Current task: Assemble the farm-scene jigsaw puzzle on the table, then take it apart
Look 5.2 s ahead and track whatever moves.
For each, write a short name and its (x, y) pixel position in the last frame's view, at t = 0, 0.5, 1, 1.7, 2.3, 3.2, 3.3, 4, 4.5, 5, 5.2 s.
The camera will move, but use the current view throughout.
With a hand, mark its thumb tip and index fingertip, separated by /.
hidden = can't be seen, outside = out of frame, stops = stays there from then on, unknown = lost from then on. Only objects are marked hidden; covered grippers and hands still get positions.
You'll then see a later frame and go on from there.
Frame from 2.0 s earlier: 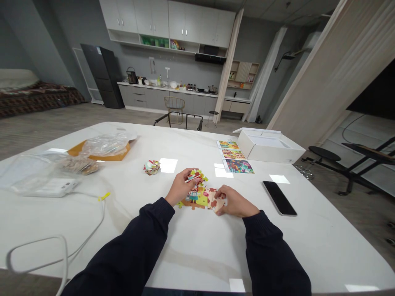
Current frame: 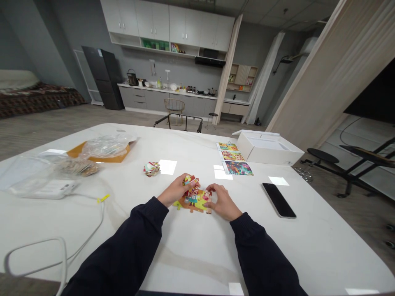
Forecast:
stack of colorful puzzle pieces: (191, 182) (193, 187) (187, 178) (197, 186) (193, 185) (190, 176) (189, 176) (181, 173) (189, 182) (187, 177) (189, 180)
left hand: (199, 182)/(195, 182) (201, 189)/(198, 187) (194, 175)/(192, 176) (202, 184)/(199, 182) (198, 185)/(196, 183) (195, 176)/(194, 173) (195, 176)/(194, 173) (188, 172)/(185, 168) (197, 187)/(194, 182) (194, 176)/(191, 174) (195, 180)/(194, 177)
right hand: (207, 205)/(207, 193) (207, 192)/(213, 183) (209, 212)/(209, 199) (208, 185)/(208, 183) (201, 196)/(204, 188) (194, 205)/(198, 193) (192, 212)/(197, 196) (187, 202)/(194, 186) (199, 188)/(203, 185) (192, 202)/(197, 191) (195, 196)/(203, 188)

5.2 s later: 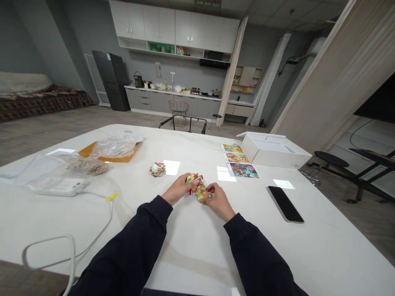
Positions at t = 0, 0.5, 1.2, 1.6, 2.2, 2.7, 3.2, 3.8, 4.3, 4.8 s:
stack of colorful puzzle pieces: (194, 181) (200, 184) (213, 193) (215, 192) (221, 187) (225, 186) (220, 173) (222, 169) (218, 171) (218, 171)
left hand: (201, 181)/(199, 178) (203, 179)/(199, 175) (215, 202)/(218, 177) (212, 201)/(217, 183) (218, 196)/(223, 184) (222, 191)/(228, 186) (219, 180)/(225, 174) (217, 178)/(224, 171) (212, 172)/(214, 164) (162, 169)/(156, 165)
right hand: (200, 197)/(208, 190) (207, 181)/(205, 180) (215, 176)/(208, 181) (214, 177)/(208, 182) (226, 172)/(216, 176) (233, 172)/(221, 173) (243, 178)/(235, 177) (237, 179)/(237, 180) (236, 179)/(236, 179) (234, 178)/(234, 180)

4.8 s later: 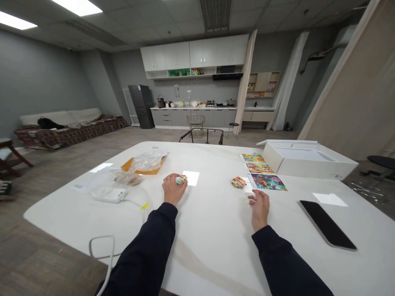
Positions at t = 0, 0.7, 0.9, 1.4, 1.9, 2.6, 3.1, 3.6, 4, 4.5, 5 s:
pale green puzzle piece with red roof: (180, 178) (204, 186) (221, 202) (209, 195) stops
red barn puzzle piece: hidden hidden hidden hidden hidden (180, 179) (196, 184) (220, 203) (205, 203) stops
left hand: (184, 181)/(180, 177) (205, 194)/(203, 181) (219, 212)/(224, 193) (210, 198)/(211, 193) (188, 183)/(186, 177) (184, 183)/(180, 178) (200, 189)/(197, 180) (224, 212)/(222, 197) (209, 208)/(209, 201) (211, 209)/(212, 204) (210, 207)/(210, 207)
right hand: (256, 190)/(257, 192) (243, 190)/(243, 189) (228, 195)/(226, 195) (226, 194)/(227, 196) (236, 192)/(236, 193) (235, 192)/(235, 193) (232, 192)/(231, 192) (221, 199)/(226, 199) (227, 195)/(228, 193) (224, 197)/(224, 197) (214, 208)/(208, 201)

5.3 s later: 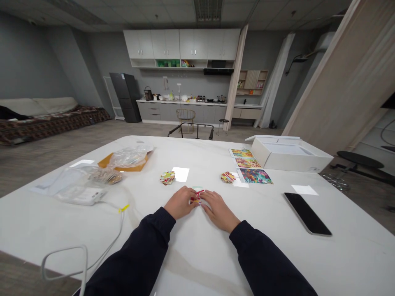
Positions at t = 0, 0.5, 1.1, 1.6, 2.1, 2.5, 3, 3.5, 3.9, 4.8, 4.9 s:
yellow-green puzzle piece: (168, 176) (168, 176) (168, 176) (169, 174) (169, 174) (168, 173) (212, 191) (211, 192) (212, 201) (209, 197) (207, 199)
left hand: (200, 203)/(200, 202) (199, 203)/(201, 200) (199, 204)/(201, 201) (173, 178)/(168, 172) (171, 177)/(167, 172) (173, 177)/(168, 171) (212, 199)/(209, 185) (210, 198)/(206, 186) (197, 197)/(198, 186) (199, 201)/(201, 194) (199, 201)/(201, 195)
right hand: (204, 204)/(198, 196) (202, 206)/(198, 194) (201, 208)/(198, 195) (203, 204)/(201, 190) (205, 201)/(203, 190) (205, 200)/(203, 189) (215, 187)/(214, 188) (211, 196)/(212, 185) (215, 197)/(214, 192) (212, 202)/(210, 193) (211, 203)/(207, 197)

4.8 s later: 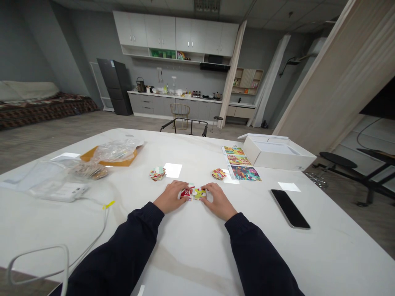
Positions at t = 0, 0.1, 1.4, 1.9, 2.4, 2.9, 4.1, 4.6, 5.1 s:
yellow-green puzzle piece: (199, 193) (197, 195) (221, 191) (218, 190) (217, 190) (224, 190) stops
pale green and white puzzle piece: hidden hidden hidden hidden hidden (160, 171) (239, 187) (235, 191) (241, 193)
left hand: (188, 198)/(191, 191) (188, 198)/(191, 192) (190, 197)/(191, 188) (190, 197)/(191, 191) (191, 197)/(191, 192) (161, 174)/(157, 169) (213, 201)/(212, 188) (225, 206)/(227, 194) (224, 206)/(226, 195)
right hand: (202, 198)/(200, 190) (200, 200)/(197, 193) (225, 194)/(227, 187) (219, 194)/(220, 189) (219, 194)/(219, 188) (221, 194)/(220, 187) (239, 184)/(239, 180) (238, 189)/(239, 187) (246, 191)/(246, 188)

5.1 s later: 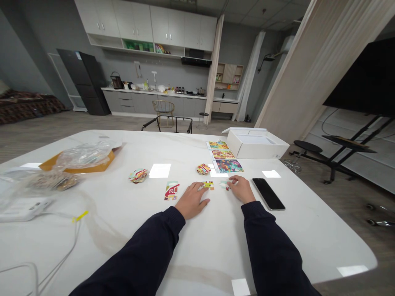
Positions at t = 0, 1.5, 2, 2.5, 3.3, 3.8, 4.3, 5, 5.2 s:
yellow-green puzzle piece: (209, 185) (214, 194) (216, 195) (216, 195) (217, 189) (226, 189) stops
pale green and white puzzle piece: (225, 185) (225, 183) (215, 187) (215, 186) (215, 182) (223, 182) stops
orange and red puzzle piece: hidden hidden hidden hidden hidden hidden (138, 174) (182, 189) (182, 187)
left hand: (208, 200)/(210, 189) (209, 205)/(214, 199) (210, 207)/(217, 201) (210, 208)/(217, 202) (213, 205)/(220, 193) (188, 188)/(193, 183) (142, 177)/(135, 172) (179, 194)/(180, 180) (177, 192)/(179, 179)
right hand: (230, 182)/(230, 180) (228, 186)/(226, 177) (218, 188)/(213, 185) (219, 189)/(215, 186) (220, 187)/(217, 179) (229, 187)/(225, 181) (228, 182)/(227, 176) (190, 190)/(187, 179) (182, 191)/(181, 182)

